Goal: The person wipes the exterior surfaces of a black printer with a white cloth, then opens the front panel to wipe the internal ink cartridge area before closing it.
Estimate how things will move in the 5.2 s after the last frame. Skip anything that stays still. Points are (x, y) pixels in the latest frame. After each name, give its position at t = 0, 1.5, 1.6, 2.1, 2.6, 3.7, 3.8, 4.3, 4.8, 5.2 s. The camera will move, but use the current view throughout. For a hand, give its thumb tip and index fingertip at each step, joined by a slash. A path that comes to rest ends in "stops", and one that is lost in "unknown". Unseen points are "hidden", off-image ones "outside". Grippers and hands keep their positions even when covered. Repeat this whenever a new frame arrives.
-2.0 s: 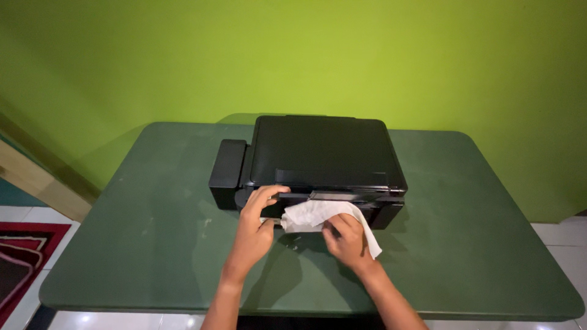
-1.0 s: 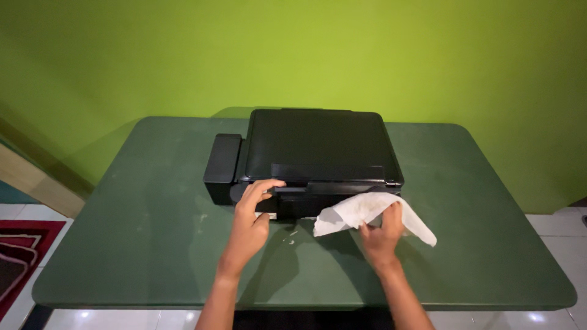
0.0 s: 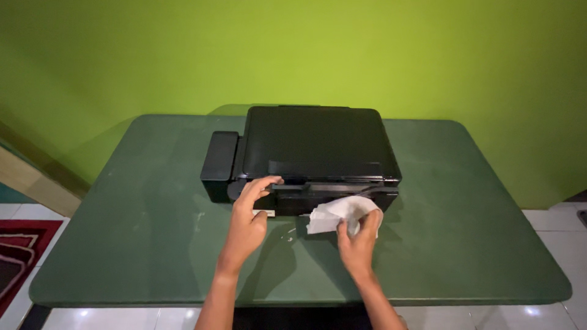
white cloth: (344, 214) (345, 211) (331, 209) (330, 208) (325, 209) (354, 209) (349, 209) (295, 213) (321, 214) (307, 212)
left hand: (260, 213)/(277, 179) (267, 234)/(258, 207) (271, 239)/(269, 222) (275, 241)/(276, 236) stops
right hand: (341, 220)/(356, 207) (341, 227)/(328, 212) (327, 227)/(316, 215) (334, 229)/(325, 215) (331, 225)/(321, 212) (357, 222)/(353, 208) (350, 224)/(346, 210) (293, 231)/(286, 218) (327, 230)/(319, 221) (302, 230)/(293, 220)

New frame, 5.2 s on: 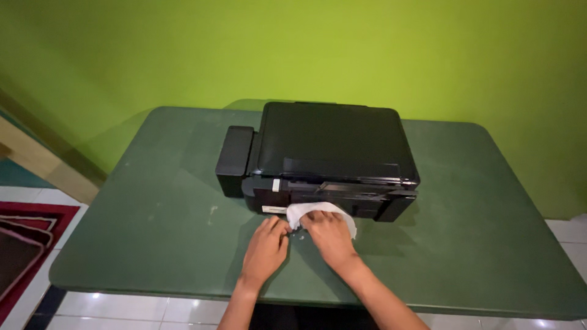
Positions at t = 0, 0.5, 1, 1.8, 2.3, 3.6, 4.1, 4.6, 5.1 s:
white cloth: (319, 210) (352, 213) (345, 208) (374, 210) (321, 208) (264, 201) (251, 206) (330, 217) (339, 219)
left hand: (285, 237)/(286, 231) (285, 238)/(287, 232) (285, 238)/(286, 231) (285, 238)/(287, 232) (285, 238)/(286, 232) (282, 249)/(267, 231) (282, 254)/(275, 236) stops
right hand: (314, 228)/(304, 218) (361, 227)/(356, 219) (348, 220)/(348, 208) (370, 224)/(371, 213) (320, 228)/(317, 212) (268, 221)/(258, 204) (275, 226)/(258, 211) (348, 233)/(333, 216) (331, 224)/(332, 211)

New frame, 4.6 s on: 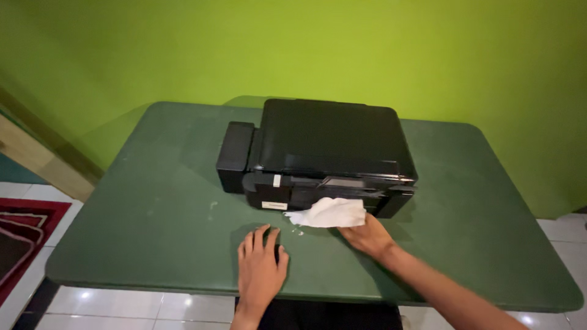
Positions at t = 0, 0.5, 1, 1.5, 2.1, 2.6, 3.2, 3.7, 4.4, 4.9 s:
white cloth: (328, 214) (338, 216) (344, 216) (411, 220) (411, 200) (405, 208) (343, 269) (325, 260) (325, 263) (322, 264)
left hand: (282, 249)/(274, 230) (281, 249)/(274, 230) (282, 250)/(275, 230) (282, 249)/(275, 229) (281, 251)/(275, 231) (281, 249)/(274, 230) (331, 255)/(330, 246) (309, 244)/(298, 217) (317, 282)/(304, 238) (324, 290)/(303, 234)
right hand: (347, 229)/(332, 212) (329, 220)/(331, 207) (349, 219)/(350, 212) (409, 224)/(415, 212) (395, 202)/(413, 187) (390, 217)/(393, 214) (382, 250)/(363, 242) (386, 242)/(393, 223) (356, 277)/(360, 272) (328, 247)/(342, 249)

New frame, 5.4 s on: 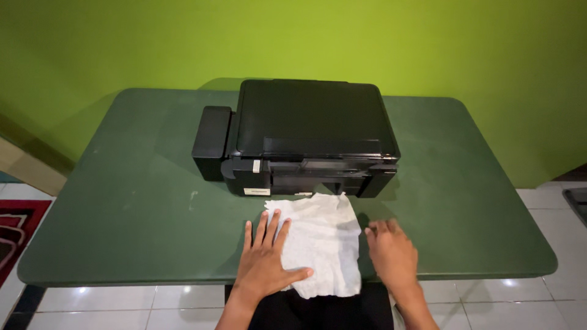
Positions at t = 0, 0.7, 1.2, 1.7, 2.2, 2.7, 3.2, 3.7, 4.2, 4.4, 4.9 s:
left hand: (312, 274)/(285, 220) (274, 179)/(262, 159) (272, 155)/(268, 143) (271, 173)/(268, 161) (272, 179)/(268, 167) (305, 166)/(304, 151) (304, 170)/(304, 164) (302, 174)/(303, 170) (276, 150)/(268, 134) (273, 147)/(270, 138) (268, 172)/(269, 164)
right hand: (362, 229)/(370, 224) (388, 179)/(402, 156) (383, 154)/(390, 145) (372, 173)/(379, 164) (369, 177)/(375, 169) (357, 167)/(359, 153) (351, 172)/(352, 163) (349, 177)/(349, 168) (381, 148)/(387, 129) (384, 149)/(384, 140) (384, 175)/(384, 165)

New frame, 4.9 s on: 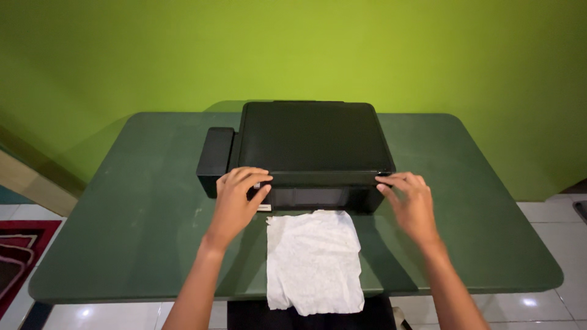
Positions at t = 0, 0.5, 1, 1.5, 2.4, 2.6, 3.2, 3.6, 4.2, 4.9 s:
white cloth: (315, 261) (315, 261) (343, 258) (436, 255) (439, 245) stops
black printer: (304, 156) (303, 155) (303, 155) (303, 155) (308, 153) (310, 152) (303, 155) (294, 160) (294, 173) (307, 171)
left hand: (268, 187)/(269, 179) (259, 195)/(259, 181) (273, 225)/(275, 216) (258, 215)/(262, 208) (283, 112)/(280, 98) (285, 108)/(280, 97) (274, 111)/(266, 101) (256, 124)/(243, 115) (251, 150)/(231, 141) (275, 172)/(244, 167)
right hand: (380, 188)/(380, 178) (351, 237)/(364, 222) (396, 241)/(391, 236) (476, 245)/(468, 232) (306, 206)/(328, 175) (301, 206)/(327, 177) (310, 201)/(336, 172) (324, 183)/(347, 157) (349, 159)/(355, 138) (354, 134)/(346, 120)

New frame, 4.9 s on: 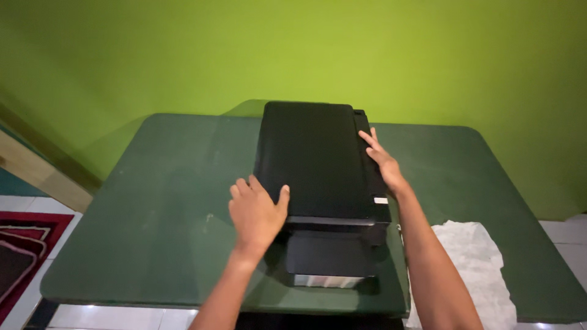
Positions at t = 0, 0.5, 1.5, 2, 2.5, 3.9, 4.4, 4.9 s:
white cloth: (468, 275) (468, 275) (468, 275) (468, 275) (468, 275) (304, 218) (332, 201) (336, 192)
left hand: (286, 188)/(255, 182) (286, 189)/(254, 170) (295, 189)/(260, 169) (289, 190)/(261, 170) (339, 223)/(341, 206) (300, 171)/(299, 160) (297, 171)/(296, 154) (279, 168)/(274, 150)
right hand: (370, 149)/(361, 133) (371, 151)/(363, 133) (383, 161)/(375, 144) (399, 170)/(398, 158) (470, 236)/(476, 222) (347, 190)/(348, 172) (372, 164)/(366, 159) (302, 192)/(306, 163)

